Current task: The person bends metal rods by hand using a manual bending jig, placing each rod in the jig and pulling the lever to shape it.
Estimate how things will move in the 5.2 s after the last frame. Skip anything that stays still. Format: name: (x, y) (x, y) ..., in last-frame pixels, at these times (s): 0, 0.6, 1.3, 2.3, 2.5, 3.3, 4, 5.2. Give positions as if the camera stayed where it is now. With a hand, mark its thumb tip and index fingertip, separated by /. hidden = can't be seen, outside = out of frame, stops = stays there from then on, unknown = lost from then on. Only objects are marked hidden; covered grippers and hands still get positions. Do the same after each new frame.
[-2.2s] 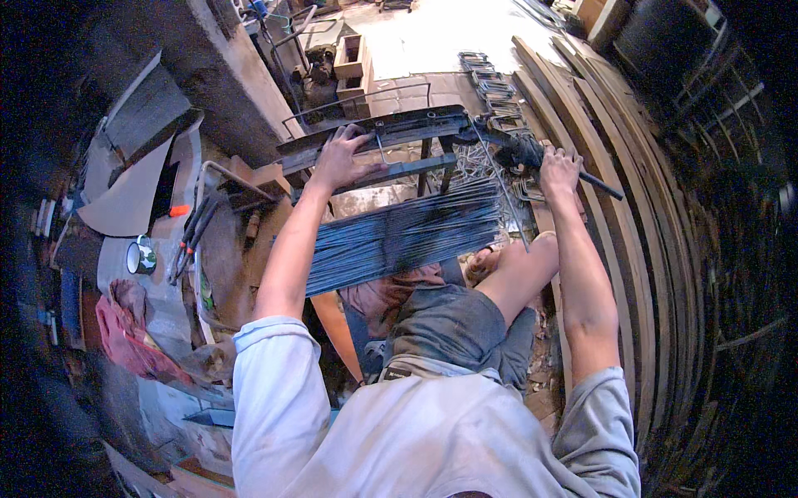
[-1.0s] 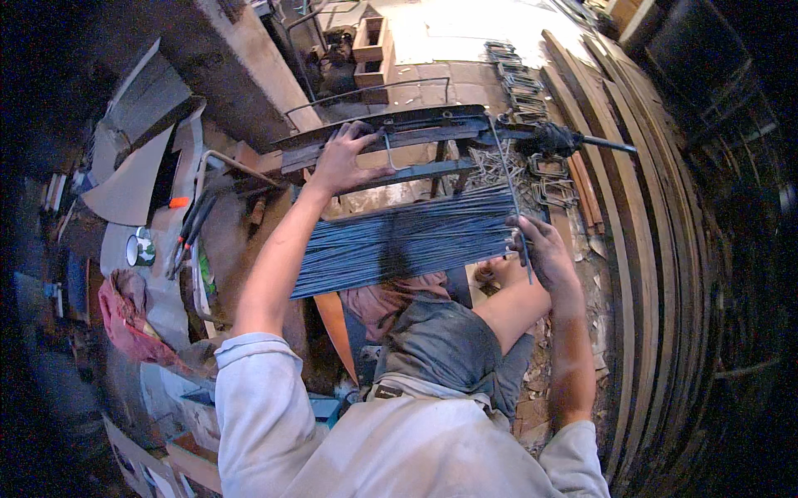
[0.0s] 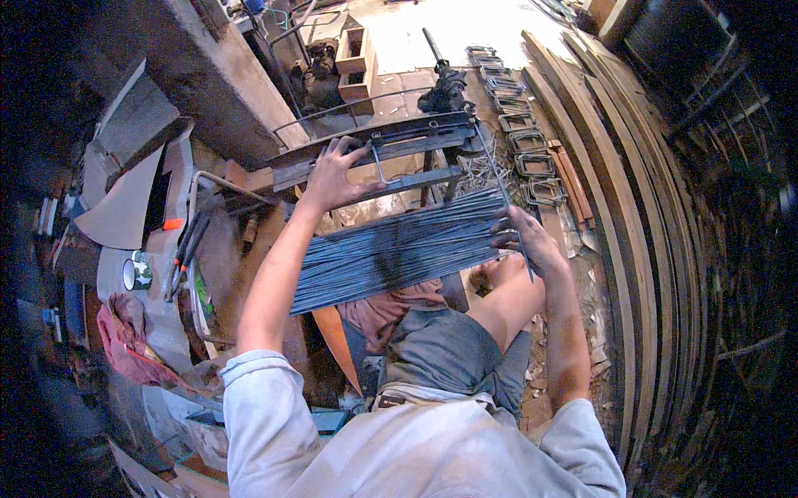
cloth-wrapped metal bending lever: (446, 85) (446, 85) (446, 85) (446, 85) (446, 85) (493, 71) (523, 82) (530, 153)
bent steel rod: (469, 117) (464, 114) (424, 144) (421, 155) (421, 156) (416, 156) (408, 153) (463, 172)
left hand: (381, 189)/(364, 149) (384, 156)/(364, 134) (429, 203)/(421, 184) (445, 205)/(432, 181) (447, 209)/(436, 185) (447, 211)/(430, 186) (436, 206)/(427, 189) (321, 142)/(311, 138)
right hand: (513, 205)/(496, 217) (506, 193)/(509, 188) (512, 126)/(516, 119) (501, 126)/(510, 124) (503, 119)/(507, 113) (491, 93)/(478, 78) (480, 95)/(474, 89) (555, 157)/(555, 151)

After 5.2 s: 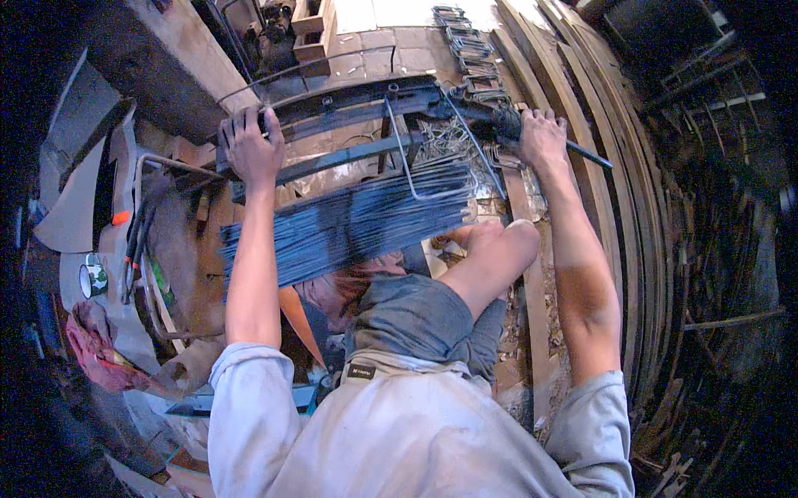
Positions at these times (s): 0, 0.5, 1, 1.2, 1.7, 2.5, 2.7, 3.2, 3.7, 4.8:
left hand: (269, 109)/(258, 105) (272, 108)/(257, 107) (269, 108)/(257, 105) (268, 107)/(255, 106) (270, 108)/(256, 108) (380, 179)/(443, 180) (390, 174)/(457, 177) (398, 171)/(461, 172) stops
right hand: (530, 124)/(530, 117) (530, 134)/(531, 127) (531, 135)/(531, 130) (529, 136)/(529, 132) (532, 138)/(530, 125) (526, 144)/(527, 125) (526, 145)/(526, 128) (528, 148)/(529, 119) (529, 149)/(533, 132) (499, 160)/(517, 147)

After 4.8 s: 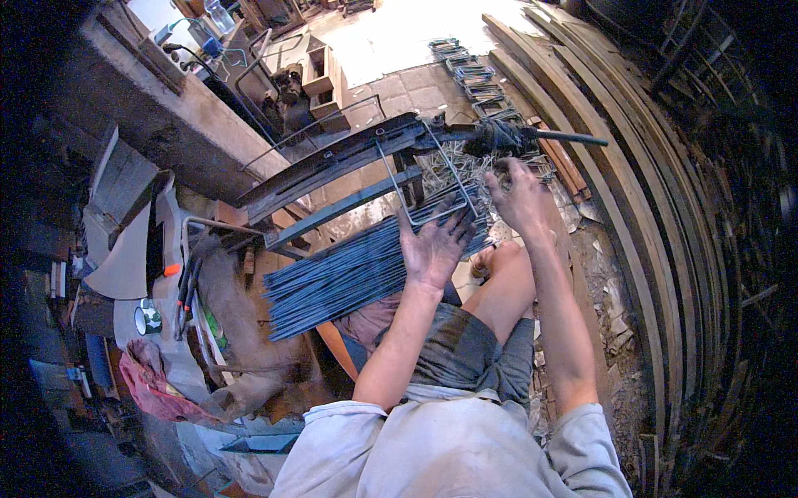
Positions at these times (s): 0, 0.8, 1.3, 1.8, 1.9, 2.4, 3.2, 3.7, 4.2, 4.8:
cloth-wrapped metal bending lever: (511, 136) (511, 136) (509, 152) (509, 142) (397, 83) stops
bent steel rod: (425, 173) (425, 176) (423, 173) (429, 171) (426, 173) (426, 172) (439, 160) (430, 130) (399, 157) (398, 149)
left hand: (394, 207)/(454, 198) (397, 208)/(457, 192) (397, 206)/(452, 193) (396, 206)/(456, 193) (396, 205)/(455, 194) (393, 206)/(454, 196) (403, 160)/(400, 159) (338, 149)/(334, 140) (332, 177)/(326, 165) (330, 169)/(326, 162)
right hand: (492, 175)/(508, 158) (499, 111)/(517, 119) (519, 145)/(541, 160) (525, 147)/(549, 142) (519, 158)/(542, 143) (476, 216)/(484, 193) (466, 180)/(462, 179) (459, 130)/(452, 116) (425, 116)/(432, 114) (434, 110)/(442, 100)

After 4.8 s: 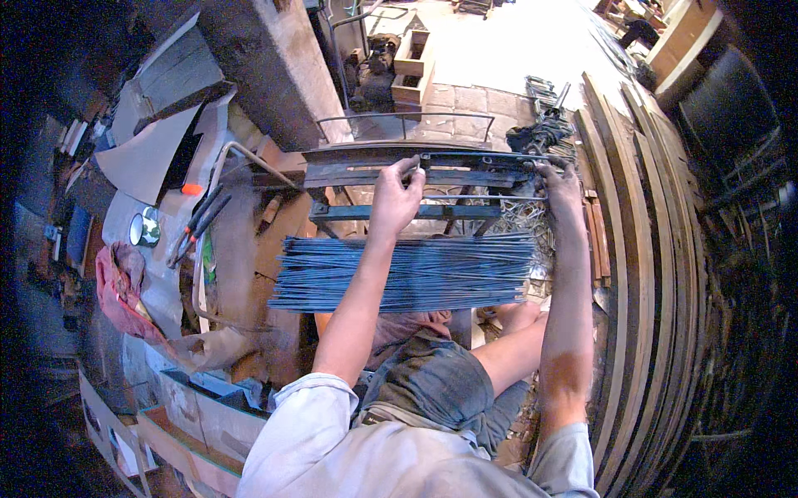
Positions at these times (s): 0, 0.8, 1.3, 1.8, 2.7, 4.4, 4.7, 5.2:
cloth-wrapped metal bending lever: (545, 132) (545, 132) (545, 132) (546, 128) (586, 182) (537, 130) stops
bent steel rod: (480, 176) (477, 185) (475, 189) (473, 190) (466, 195) (476, 186) (464, 186) (478, 178)
left hand: (421, 170)/(416, 159) (440, 220)/(418, 171) (418, 219)/(410, 169) (418, 227)/(406, 175) (407, 224)/(395, 176) (432, 219)/(413, 163) (430, 210)/(408, 161) (431, 211)/(415, 154)
right hand: (542, 163)/(550, 156) (531, 178)/(544, 164) (537, 186)/(541, 167) (552, 119)/(555, 123) (590, 166)/(593, 171) (538, 183)/(524, 191) (530, 186)/(514, 195) (544, 180)/(529, 182)

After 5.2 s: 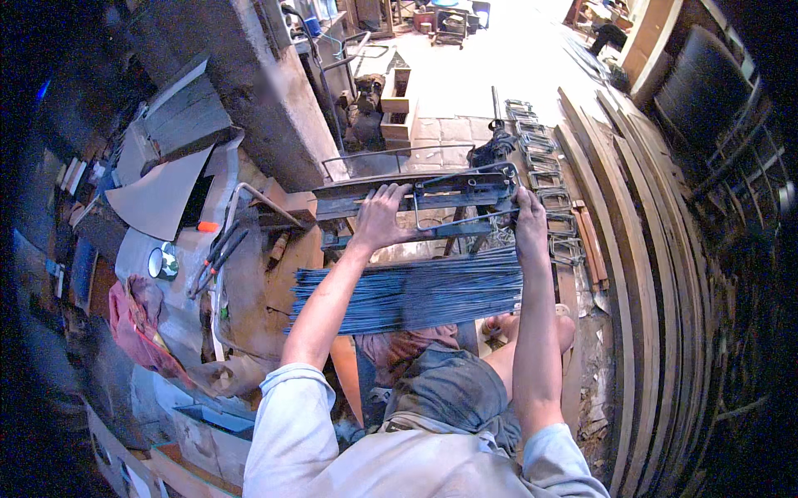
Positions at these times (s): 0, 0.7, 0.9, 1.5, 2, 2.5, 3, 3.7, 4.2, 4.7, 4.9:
bent steel rod: (465, 199) (551, 245) (569, 272) hidden hidden hidden hidden hidden hidden hidden hidden
right hand: (522, 192)/(510, 197) (587, 289)/(577, 278) (589, 311)/(580, 302) (504, 275)/(507, 268) (435, 328)/(426, 315) (432, 330)/(424, 315) (430, 336)/(424, 323) (423, 337)/(418, 325) (427, 337)/(422, 324) (434, 334)/(425, 321) (439, 333)/(428, 318)

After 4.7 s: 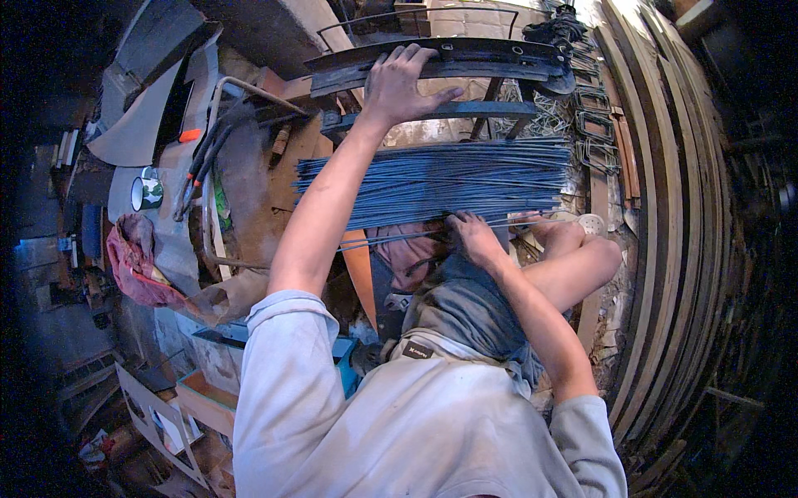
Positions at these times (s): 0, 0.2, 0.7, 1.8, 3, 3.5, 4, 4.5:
cloth-wrapped metal bending lever: (562, 30) (562, 30) (562, 30) (562, 30) (562, 30) (567, 31) (576, 35) (580, 41)
straight steel rod: (449, 229) (448, 227) (445, 229) (538, 217) (617, 89) (634, 91) (634, 97) (642, 103)
left hand: (460, 95)/(430, 53) (463, 97)/(432, 55) (463, 96)/(435, 53) (494, 229)/(494, 188) (618, 93)/(618, 93) (619, 92)/(618, 91) (613, 99)/(611, 98) (615, 100)/(611, 100)
right hand: (461, 232)/(451, 216) (466, 231)/(454, 213) (508, 210)/(506, 192) (568, 231)/(570, 216) (646, 55)/(645, 52) (578, 28)/(568, 22) (580, 27)/(573, 23) (582, 30)/(573, 17)

